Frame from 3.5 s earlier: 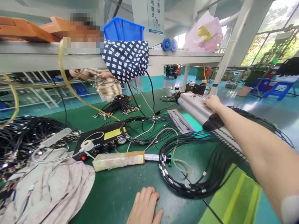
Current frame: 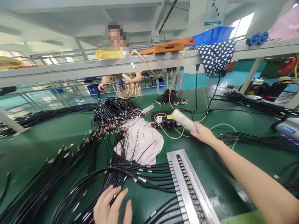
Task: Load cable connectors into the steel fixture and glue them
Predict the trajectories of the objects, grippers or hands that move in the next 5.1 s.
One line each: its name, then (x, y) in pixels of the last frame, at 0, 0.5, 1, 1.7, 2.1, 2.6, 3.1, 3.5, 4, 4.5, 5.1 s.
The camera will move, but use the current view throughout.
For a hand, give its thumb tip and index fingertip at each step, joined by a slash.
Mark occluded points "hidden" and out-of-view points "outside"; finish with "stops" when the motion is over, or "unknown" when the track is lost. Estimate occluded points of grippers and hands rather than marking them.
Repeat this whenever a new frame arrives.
tape-wrapped glue dispenser: (192, 127) (200, 125) stops
slotted steel fixture with hinged lid: (191, 190) (191, 190) (192, 202) (194, 190) (197, 195) (203, 217) (199, 214) (199, 210) (199, 214) (198, 213) (196, 211)
black cable bundle: (117, 184) (117, 184) (110, 206) (115, 188) (117, 184) (126, 214) (124, 220) (121, 220) (127, 221) (123, 216) (117, 213)
left hand: (126, 196)/(127, 189) (137, 196)/(140, 185) (166, 181)/(159, 164) (177, 184)/(168, 167) (170, 183)/(168, 171) (176, 176)/(171, 172) (170, 161)/(164, 168) outside/(170, 199) (177, 205)/(175, 203) (172, 203)/(169, 200) (166, 199)/(161, 199)
right hand: (191, 130)/(193, 124) (193, 128)/(197, 123) outside (175, 106)/(177, 103) (179, 127)/(177, 122) (204, 220)/(197, 168) (202, 219)/(195, 168) (205, 223)/(195, 169) outside/(193, 180) outside/(195, 177) outside/(195, 177)

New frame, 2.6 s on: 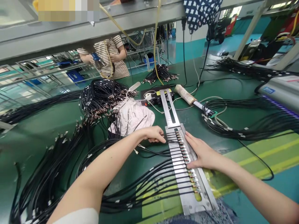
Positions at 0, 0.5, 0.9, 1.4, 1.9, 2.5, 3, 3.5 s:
black cable bundle: (124, 171) (124, 176) (122, 176) (125, 176) (123, 174) (118, 173) (122, 171) (117, 171)
left hand: (165, 142)/(161, 139) (159, 130)/(155, 137) (165, 173)/(162, 158) (166, 161)/(165, 160) (163, 160)/(161, 159) (157, 158)/(154, 159) (168, 191)/(165, 184) (161, 183)/(159, 177)
right hand: (188, 167)/(184, 134) (186, 166)/(183, 134) (189, 168)/(183, 135) (192, 179)/(180, 143) (192, 178)/(182, 140) (193, 180)/(182, 140) (203, 198)/(185, 150) (201, 198)/(186, 151)

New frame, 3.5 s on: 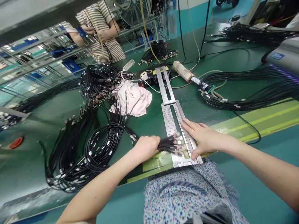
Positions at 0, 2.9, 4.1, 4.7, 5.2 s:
slotted steel fixture with hinged lid: (180, 133) (172, 129) stops
black cable bundle: (119, 140) (59, 82) hidden hidden hidden
black cable bundle: hidden hidden (102, 148) (103, 150) (95, 156)
left hand: (158, 148)/(156, 144) (136, 144)/(137, 139) (97, 148)/(95, 146) (108, 152)/(106, 149) (86, 157)/(87, 158)
right hand: (191, 156)/(180, 123) (99, 111)/(91, 110) unknown

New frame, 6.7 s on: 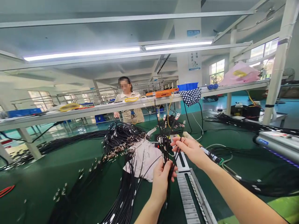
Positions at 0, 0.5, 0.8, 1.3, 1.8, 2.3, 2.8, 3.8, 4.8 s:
black cable bundle: (167, 165) (170, 170) (174, 171) (181, 174) (180, 176) (185, 174) (187, 174) (187, 174) hidden
left hand: (172, 160)/(172, 164) (174, 165)/(175, 170) (179, 168)/(178, 174) (183, 167)/(182, 175) (171, 157)/(174, 160) (180, 162)/(182, 171) (182, 168)/(187, 177) (196, 167)/(195, 159) unknown
right hand: (175, 141)/(173, 139) (181, 139)/(180, 137) (192, 131)/(190, 132) (196, 135)/(192, 132) (185, 139)/(186, 146) (189, 139)/(187, 138) (193, 138)/(192, 140) (190, 148)/(187, 150) unknown

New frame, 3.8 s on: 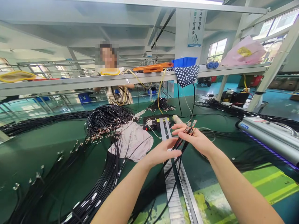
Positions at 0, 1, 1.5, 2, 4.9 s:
black cable bundle: (172, 159) hidden hidden (153, 193) (137, 213)
small black cable bundle: hidden hidden (108, 170) (107, 170) (115, 171)

